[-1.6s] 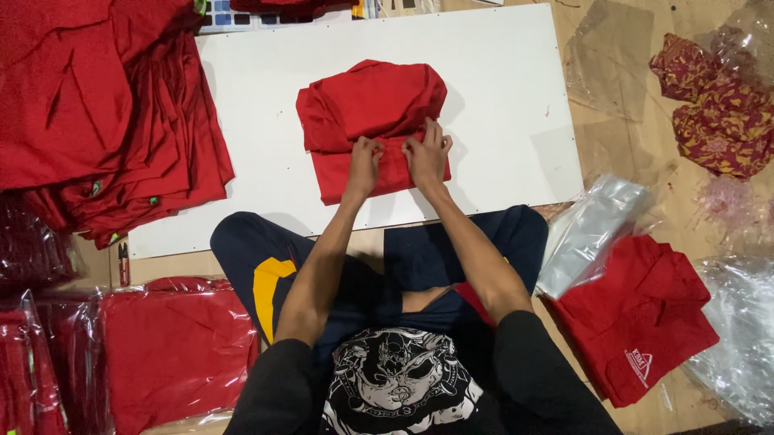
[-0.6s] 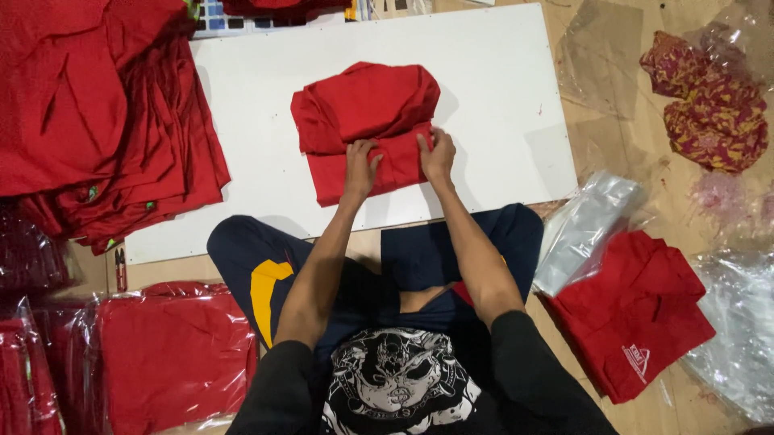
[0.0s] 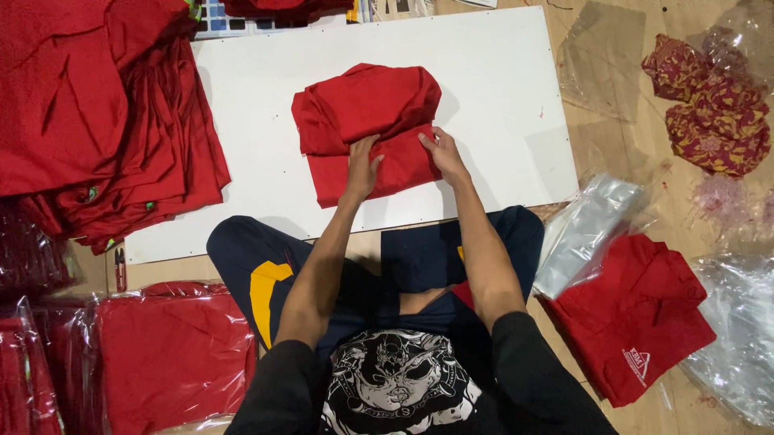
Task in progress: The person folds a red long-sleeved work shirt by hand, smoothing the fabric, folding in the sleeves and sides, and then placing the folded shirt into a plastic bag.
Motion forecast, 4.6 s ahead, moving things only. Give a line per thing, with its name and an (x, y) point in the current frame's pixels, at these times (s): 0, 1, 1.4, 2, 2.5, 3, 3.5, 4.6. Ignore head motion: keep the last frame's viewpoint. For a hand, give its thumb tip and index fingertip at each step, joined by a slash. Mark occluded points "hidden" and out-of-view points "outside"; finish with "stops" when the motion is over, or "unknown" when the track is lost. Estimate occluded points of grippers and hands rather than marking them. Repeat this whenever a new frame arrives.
red work shirt with white logo: (369, 133) (370, 134) (370, 133) (372, 134) (369, 136) (368, 136) (372, 133) (385, 179)
left hand: (381, 155)/(380, 135) (382, 178)/(372, 154) (360, 164)/(358, 153) (337, 166)/(330, 147) (331, 165)/(315, 172) (382, 188)/(379, 193) (356, 176)/(346, 163) (323, 127)/(316, 130)
right hand: (419, 133)/(421, 130) (401, 165)/(411, 147) (414, 154)/(422, 143) (450, 130)/(450, 118) (432, 160)/(450, 160) (434, 145)/(453, 132) (408, 177)/(421, 153) (435, 117)/(447, 123)

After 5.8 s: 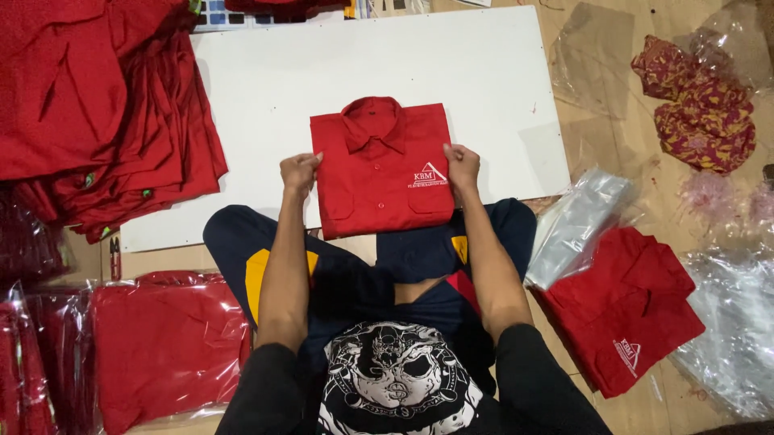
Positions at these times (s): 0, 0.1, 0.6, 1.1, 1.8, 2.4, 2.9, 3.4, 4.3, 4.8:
red work shirt with white logo: (381, 169) (380, 168) (381, 165) (380, 136) (381, 137) (379, 136) (381, 135) (382, 136) (383, 137) (380, 143)
left hand: (321, 155)/(317, 157) (318, 154)/(313, 158) (327, 177)/(321, 184) (325, 155)/(311, 155) (332, 187)/(316, 169) (328, 176)/(318, 166) (328, 177)/(320, 167) (327, 160)/(324, 168) (325, 156)/(323, 163) (320, 140)/(314, 147)
right hand: (442, 144)/(445, 145) (448, 140)/(451, 148) (437, 158)/(443, 171) (437, 158)/(446, 154) (434, 191)/(442, 172) (437, 181)/(439, 166) (438, 195)/(446, 173) (444, 160)/(446, 158) (435, 154)/(446, 155) (434, 131)/(448, 137)

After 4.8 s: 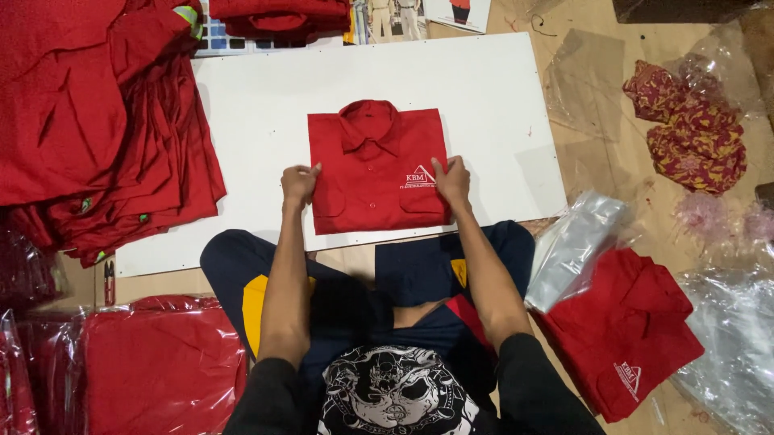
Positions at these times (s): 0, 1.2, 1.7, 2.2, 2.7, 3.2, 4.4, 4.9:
left hand: (318, 166)/(312, 173) (322, 164)/(316, 180) (324, 190)/(321, 201) (335, 207)/(301, 192) (362, 195)/(341, 172) (352, 169)/(336, 140) (368, 201)/(340, 182) (364, 204)/(337, 185)
right hand: (432, 159)/(445, 164) (442, 157)/(451, 165) (442, 184)/(446, 189) (444, 188)/(455, 180) (392, 191)/(405, 166) (391, 156)/(408, 135) (398, 189)/(423, 170) (507, 186)/(517, 182)

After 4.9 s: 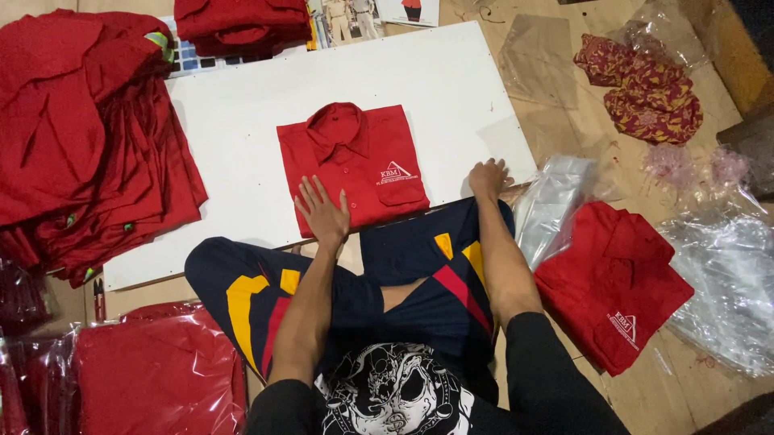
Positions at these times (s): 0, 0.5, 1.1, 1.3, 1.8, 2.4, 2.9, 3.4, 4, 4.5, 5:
clear plastic bag: (528, 155) (410, 159) (345, 156) (335, 140) (356, 176) (351, 171) (346, 161) (350, 156) (350, 164) stops
left hand: (343, 192)/(315, 178) (328, 187)/(325, 178) (281, 147)/(282, 142) (264, 138)/(265, 134) (302, 157)/(275, 139) (340, 184)/(305, 157) (329, 155)/(280, 132) (312, 149)/(285, 130) (331, 177)/(299, 158) stops
right hand: (482, 162)/(491, 158) (347, 194)/(349, 170) (366, 184)/(369, 160) (365, 200)/(370, 186) (360, 258)/(353, 238) (371, 177)/(387, 153) (371, 179)/(387, 151) (374, 174)/(395, 150) stops

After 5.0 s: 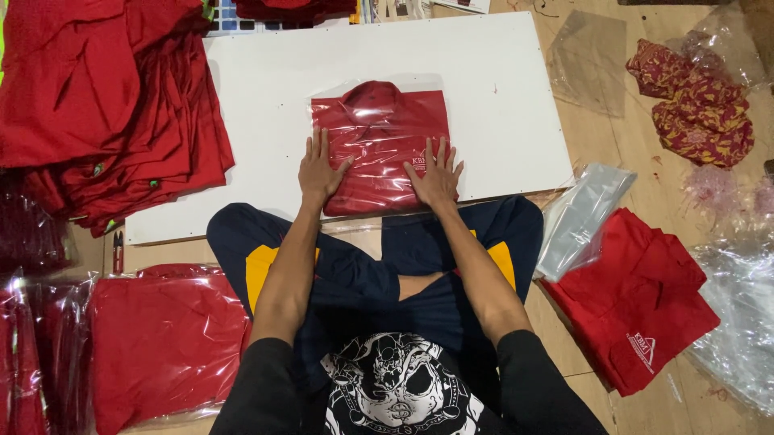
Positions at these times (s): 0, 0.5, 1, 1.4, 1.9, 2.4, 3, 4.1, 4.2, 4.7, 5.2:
clear plastic bag: (381, 152) (312, 146) (290, 146) (279, 132) stops
left hand: (356, 157)/(325, 131) (264, 135)/(246, 112) (304, 148)/(282, 142) (391, 140)/(407, 114) (442, 120)/(439, 118) (443, 111)/(434, 104) (445, 109)/(436, 110) (445, 128)/(428, 130) (445, 131)/(428, 129) (451, 117)/(444, 110) (435, 102)/(432, 102)
right hand: (404, 163)/(427, 140) (442, 158)/(452, 156) (445, 145)/(448, 148) (444, 137)/(447, 137) (444, 152)/(444, 159) (445, 157)/(443, 165) (451, 160)/(442, 172) (449, 161)/(439, 168) (452, 159)/(438, 168) (449, 159)/(448, 151) (447, 152)/(442, 164)

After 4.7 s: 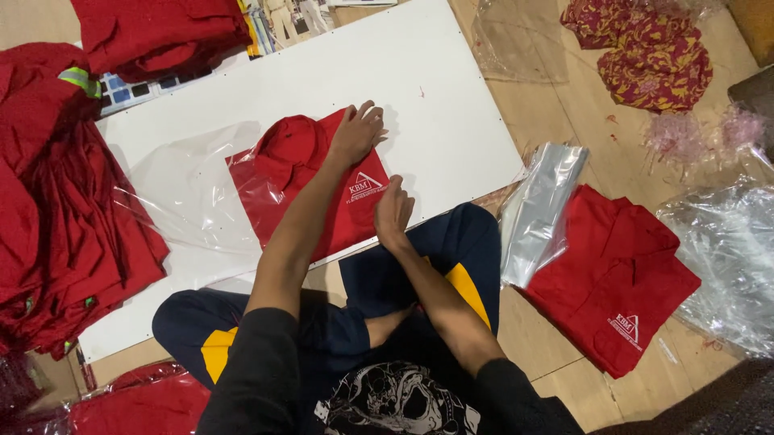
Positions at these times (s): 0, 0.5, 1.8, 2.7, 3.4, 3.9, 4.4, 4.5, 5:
red work shirt with white logo: (310, 187) (311, 188) (313, 196) (314, 196) (325, 187) (328, 199) stops
clear plastic bag: (196, 202) (196, 202) (196, 202) (196, 202) (196, 202) (221, 204) (272, 179) (281, 174) (295, 165)
left hand: (386, 135)/(378, 127) (365, 124)/(362, 123) (293, 214)/(274, 196) (276, 215)/(257, 196) (313, 243)/(304, 201) (279, 235)/(275, 209) (307, 212)/(302, 186) (307, 208)/(298, 192) (298, 206)/(296, 194)
right hand: (390, 193)/(389, 182) (387, 183)/(387, 194) (343, 186)/(360, 159) (363, 191)/(371, 172) (381, 185)/(402, 163) (321, 208)/(325, 206) (313, 197)/(318, 186) (315, 192)/(319, 184) (331, 190)/(327, 177)

